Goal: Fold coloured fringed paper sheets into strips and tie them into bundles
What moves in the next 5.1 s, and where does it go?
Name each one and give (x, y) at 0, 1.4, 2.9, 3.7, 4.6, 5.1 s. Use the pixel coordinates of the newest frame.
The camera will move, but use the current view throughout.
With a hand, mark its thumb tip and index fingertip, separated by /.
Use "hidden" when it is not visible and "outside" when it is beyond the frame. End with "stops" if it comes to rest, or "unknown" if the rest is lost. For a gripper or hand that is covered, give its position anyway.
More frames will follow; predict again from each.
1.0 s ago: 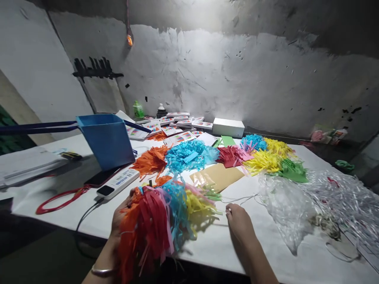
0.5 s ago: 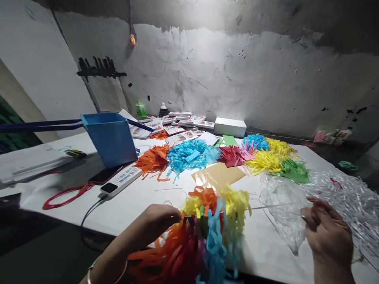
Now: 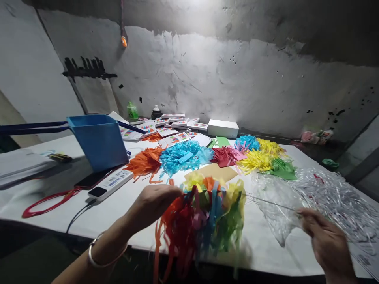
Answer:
multicoloured paper tassel garland: (201, 217) (201, 216) (207, 245) (215, 230) (216, 210) (197, 210)
left hand: (181, 196)/(185, 200) (186, 188)/(189, 191) (193, 197)/(192, 206) (203, 175)/(201, 181) (232, 250)/(246, 235) (194, 179)/(195, 182)
right hand: (298, 214)/(298, 211) (302, 214)/(295, 214) (260, 222)/(259, 238) (255, 190)/(254, 198) (231, 238)/(232, 254) unknown

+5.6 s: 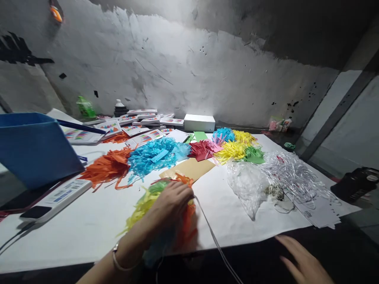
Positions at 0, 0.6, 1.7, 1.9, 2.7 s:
multicoloured paper tassel garland: (166, 221) (185, 227) (194, 239) (195, 234) (208, 251)
left hand: (190, 193)/(190, 203) (205, 235)/(204, 243) (208, 264)/(203, 210) (203, 275)/(206, 213) (214, 276)/(220, 235)
right hand: (275, 254)/(273, 242) (201, 255)/(201, 246) (195, 257)/(198, 247) (199, 241)/(200, 249) (202, 255)/(202, 241)

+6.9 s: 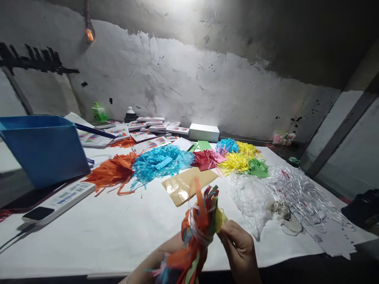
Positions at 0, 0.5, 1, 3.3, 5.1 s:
multicoloured paper tassel garland: (195, 241) (188, 239) (183, 238) (193, 210) (193, 210)
white printed cardboard packaging box: hidden hidden hidden outside (286, 283)
right hand: (219, 233)/(214, 242) (227, 243)/(226, 235) (183, 230)/(187, 209) outside outside

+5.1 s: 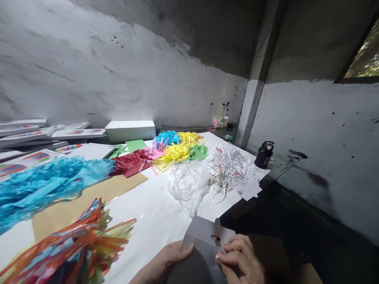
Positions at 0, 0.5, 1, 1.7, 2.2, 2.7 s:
white printed cardboard packaging box: (201, 256) (213, 252) (200, 259) (204, 269) (215, 272) outside
left hand: (198, 244)/(210, 244) (198, 231)/(203, 227) (181, 260)/(191, 247) (187, 265)/(194, 260) (210, 258)/(199, 227) (173, 279)/(173, 262)

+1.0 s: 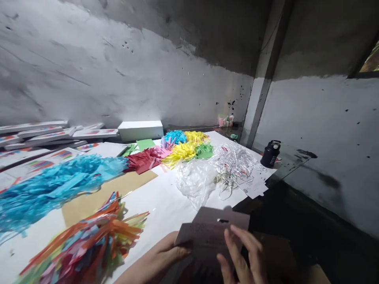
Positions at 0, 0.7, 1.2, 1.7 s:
white printed cardboard packaging box: (208, 248) (212, 257) (222, 262) (202, 270)
left hand: (192, 247)/(200, 238) (197, 252)/(203, 249) (218, 248)/(206, 220) (185, 264)/(184, 250)

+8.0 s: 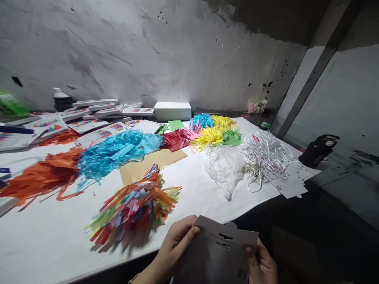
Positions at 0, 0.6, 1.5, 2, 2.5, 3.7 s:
white printed cardboard packaging box: (216, 256) (214, 271) (215, 269) (215, 266) (221, 270) (208, 272)
left hand: (199, 228)/(202, 242) (207, 258)/(217, 251) (191, 239)/(207, 229) (192, 243)/(203, 229) (195, 232)/(202, 236) (201, 230)/(205, 235)

